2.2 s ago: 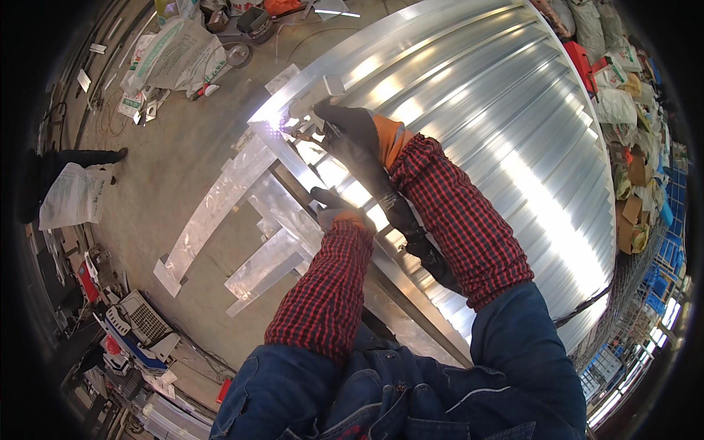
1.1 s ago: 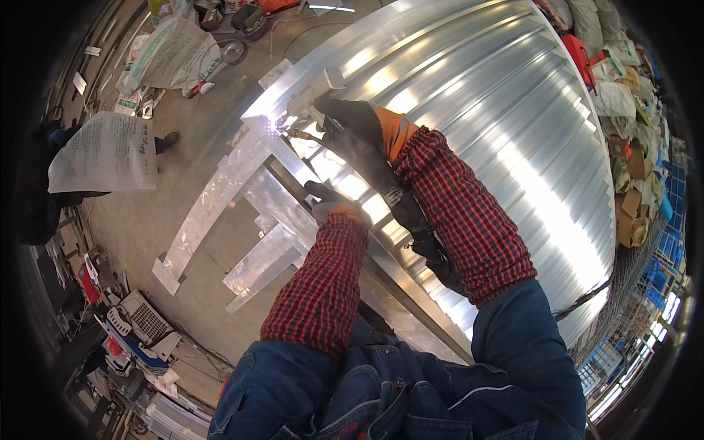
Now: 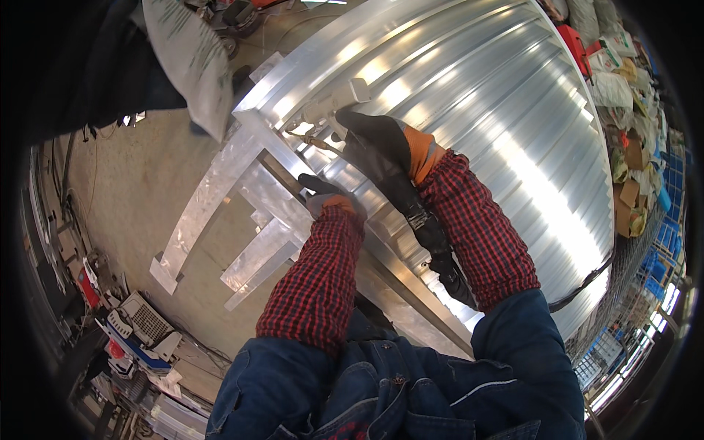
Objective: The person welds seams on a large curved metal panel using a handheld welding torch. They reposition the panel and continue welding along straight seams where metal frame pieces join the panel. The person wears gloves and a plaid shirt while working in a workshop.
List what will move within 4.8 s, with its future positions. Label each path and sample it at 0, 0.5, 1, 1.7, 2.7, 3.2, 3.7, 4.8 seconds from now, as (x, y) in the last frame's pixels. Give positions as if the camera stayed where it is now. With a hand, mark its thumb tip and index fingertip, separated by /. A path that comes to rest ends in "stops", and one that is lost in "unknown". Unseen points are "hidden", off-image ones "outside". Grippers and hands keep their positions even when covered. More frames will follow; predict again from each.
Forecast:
handheld laser welding torch: (339, 109) (330, 115) (326, 116) (328, 115) (337, 115) (343, 119) (363, 126) (349, 133)
left hand: (323, 198)/(315, 203) (323, 200)/(314, 204) (326, 199)/(318, 203) (327, 202)/(320, 204) (329, 199)/(322, 200) (327, 199)/(320, 200) (328, 194)/(321, 194) (326, 172)/(334, 165)
right hand: (344, 112)/(336, 137) (334, 125)/(325, 141) (327, 123)/(320, 140) (331, 124)/(326, 143) (339, 125)/(333, 147) (345, 135)/(337, 151) (367, 156)/(356, 151) (349, 151)/(347, 165)

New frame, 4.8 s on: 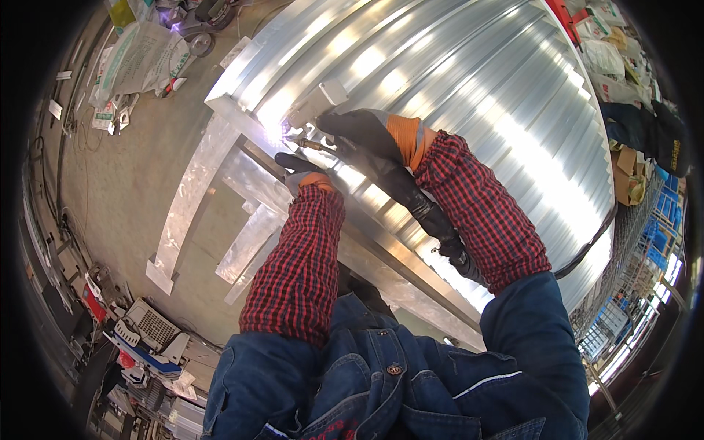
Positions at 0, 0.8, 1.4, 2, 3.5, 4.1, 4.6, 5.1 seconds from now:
handheld laser welding torch: (321, 106) (324, 107) (329, 109) (337, 114) (357, 134) (358, 134) (364, 139) (370, 144)
left hand: (310, 153)/(318, 145) (305, 154)/(317, 145) (306, 151)/(318, 143) (302, 147)/(313, 140) (306, 145)/(311, 145) (320, 154)/(318, 153) (325, 164)/(320, 160) (323, 178)/(317, 171)
right hand: (321, 123)/(323, 139) (324, 124)/(327, 140) (332, 128)/(334, 143) (339, 132)/(339, 147) (358, 154)/(360, 173) (358, 153)/(356, 172) (364, 158)/(363, 177) (369, 164)/(369, 183)

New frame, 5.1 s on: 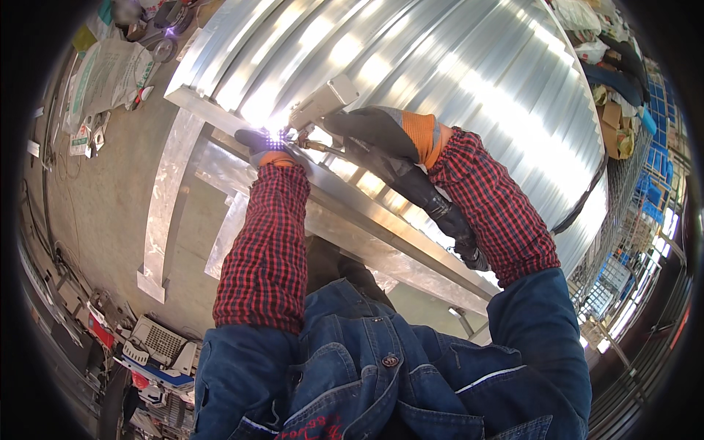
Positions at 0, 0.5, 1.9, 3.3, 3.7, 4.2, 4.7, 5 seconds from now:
handheld laser welding torch: (328, 102) (332, 106) (350, 128) (351, 125) (357, 128) (355, 135) (355, 141) (360, 143)
left hand: (298, 159)/(292, 152) (293, 166)/(288, 157) (284, 155)/(277, 151) (277, 146)/(268, 142) (275, 142)/(267, 138) (279, 141)/(271, 135) stops
right hand: (328, 122)/(334, 145) (331, 125)/(343, 152) (353, 150)/(360, 170) (355, 144)/(352, 156) (362, 144)/(368, 170) (363, 155)/(365, 170) (363, 161)/(366, 179) (370, 164)/(370, 181)

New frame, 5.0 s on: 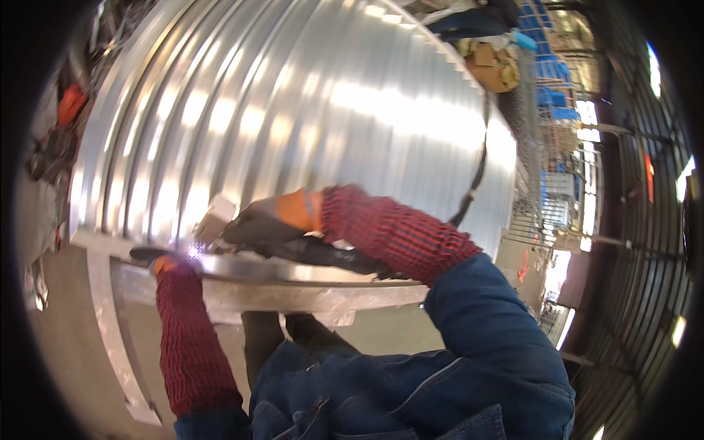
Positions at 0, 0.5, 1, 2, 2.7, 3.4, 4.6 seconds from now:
handheld laser welding torch: (217, 222) (246, 221) (244, 221) (242, 219) (248, 219) (254, 222) (282, 218)
right hand: (228, 238)/(245, 249) (257, 241)/(274, 247) (256, 242)/(261, 241) (253, 240)/(260, 242) (258, 240)/(263, 241) (263, 243)/(275, 247) (295, 239)/(304, 246)

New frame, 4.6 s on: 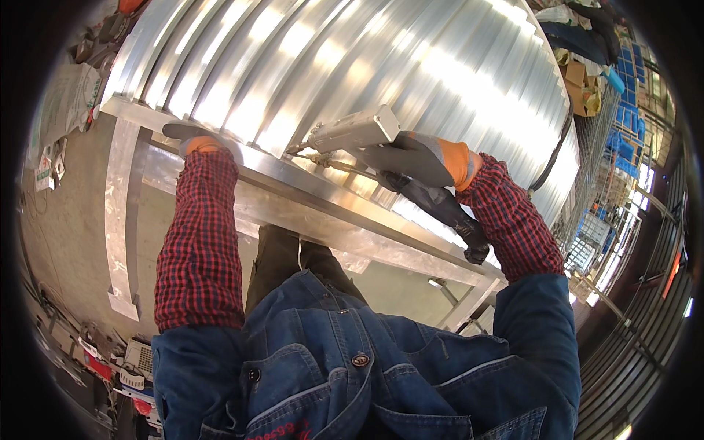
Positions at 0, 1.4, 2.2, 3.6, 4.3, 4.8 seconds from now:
handheld laser welding torch: (356, 132) (340, 138) (347, 142) (407, 219) (380, 276) (407, 276)
left hand: (207, 137)/(204, 134) (192, 139)/(187, 136) (192, 141)/(186, 140) (200, 130)/(194, 131) (228, 118)/(223, 117) (230, 125)/(228, 126)
right hand: (366, 158)/(367, 171) (348, 163)/(357, 173) (355, 166)/(361, 173) (404, 254)/(406, 219) (383, 298)/(394, 267) (403, 292)/(413, 266)

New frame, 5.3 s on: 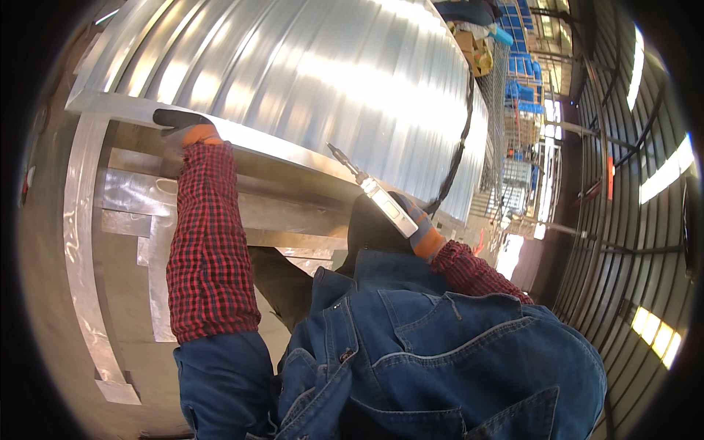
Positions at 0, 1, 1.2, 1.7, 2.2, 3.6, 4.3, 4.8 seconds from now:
handheld laser welding torch: (386, 205) (375, 142) (368, 106) (344, 97) (334, 105) (329, 110) (334, 110) (338, 110)
left hand: (196, 124)/(178, 120) (146, 121)/(154, 131) (229, 188)/(214, 190) (430, 157)/(423, 153) (429, 155)/(427, 152) (429, 160)/(422, 153) (433, 156)/(431, 151) (436, 156)/(435, 149)
right hand: (393, 221)/(389, 194) (385, 170)/(375, 147) (383, 136)/(365, 119) (379, 95)/(363, 111) (360, 97)/(347, 120) (355, 110)/(344, 125) (360, 108)/(358, 129) (364, 109)/(356, 128)

